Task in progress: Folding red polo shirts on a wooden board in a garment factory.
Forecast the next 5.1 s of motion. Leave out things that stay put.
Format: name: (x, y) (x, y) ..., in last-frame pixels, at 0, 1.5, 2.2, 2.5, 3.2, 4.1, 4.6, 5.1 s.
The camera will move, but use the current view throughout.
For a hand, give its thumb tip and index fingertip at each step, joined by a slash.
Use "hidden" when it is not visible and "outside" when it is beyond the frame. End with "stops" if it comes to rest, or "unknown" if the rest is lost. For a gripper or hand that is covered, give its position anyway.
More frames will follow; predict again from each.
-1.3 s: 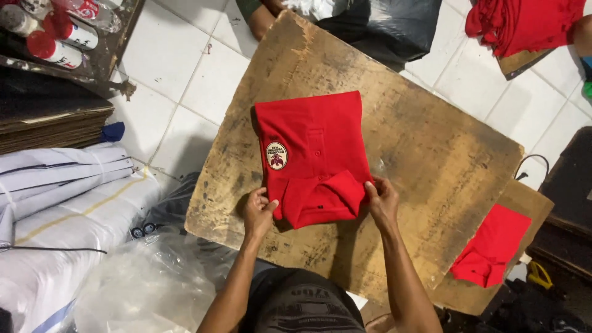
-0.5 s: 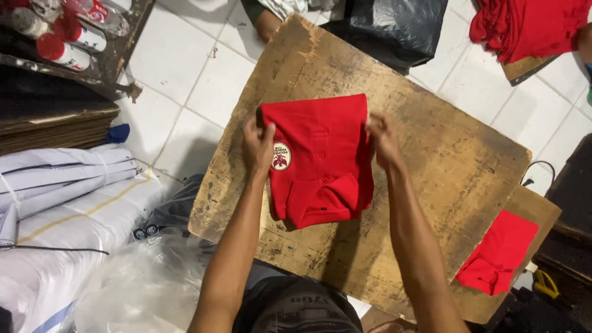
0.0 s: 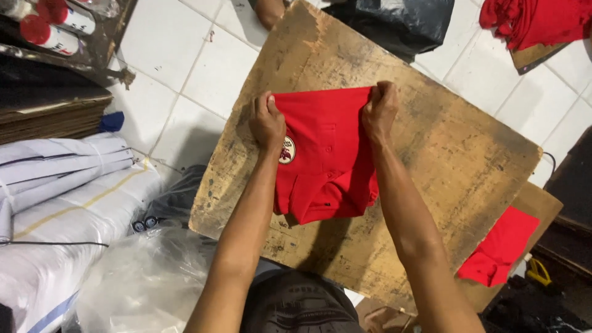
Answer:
folded red polo shirt with round badge: (326, 153) (322, 153) (318, 151) (336, 187) (512, 265) (484, 257) stops
left hand: (269, 98)/(269, 93) (324, 121)/(293, 96) (289, 183)/(276, 177) (315, 213)/(308, 189) (495, 299)/(495, 265) outside outside outside
right hand: (376, 87)/(379, 86) (328, 124)/(337, 96) (353, 172)/(363, 159) (373, 218)/(380, 182) (545, 316)/(569, 301) outside outside outside

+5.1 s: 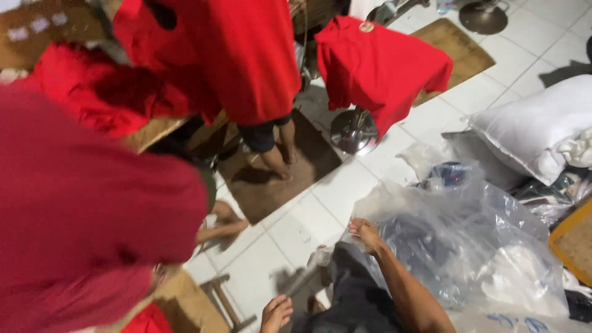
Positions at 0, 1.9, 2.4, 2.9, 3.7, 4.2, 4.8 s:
unfolded red polo shirt: (381, 69) (256, 112) outside outside outside outside outside
left hand: (288, 294)/(285, 295) (237, 127)/(225, 126) outside unknown

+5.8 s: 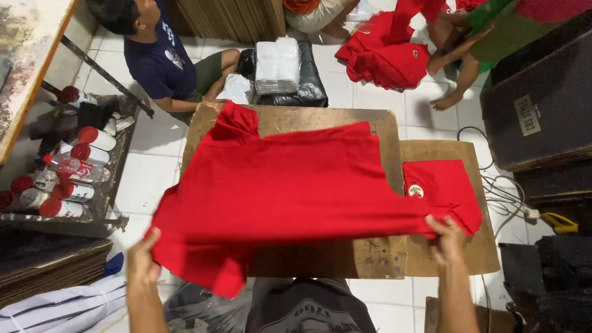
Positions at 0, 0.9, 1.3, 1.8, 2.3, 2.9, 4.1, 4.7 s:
unfolded red polo shirt: (282, 190) (271, 52) (283, 162) (289, 183) (292, 188) (296, 191) (297, 176) (297, 176)
left hand: (158, 230)/(158, 226) (34, 3)/(37, 1) (173, 209)/(161, 197) (200, 250)/(198, 250) (201, 267)/(190, 264) (186, 159)/(182, 165) (237, 228)/(209, 220) (243, 241)/(215, 237)
right hand: (426, 219)/(441, 220) (543, 57)/(557, 65) (418, 224)/(433, 219) (391, 250)/(399, 245) (393, 264)/(400, 260) (370, 149)/(378, 149) (271, 212)/(273, 209) (355, 218)/(352, 217)

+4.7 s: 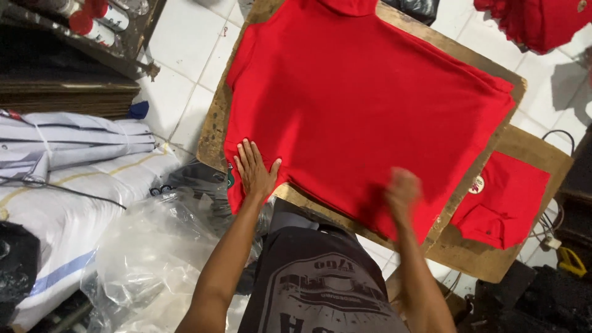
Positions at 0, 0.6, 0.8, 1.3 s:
unfolded red polo shirt: (361, 111) (348, 112) (342, 113) (360, 121)
left hand: (280, 161)/(253, 143) (235, 160)/(222, 159) (233, 161)/(221, 157) (245, 161)/(233, 161)
right hand: (403, 187)/(399, 184) (426, 272)/(430, 273) (409, 233)/(417, 241) (416, 241)/(426, 245)

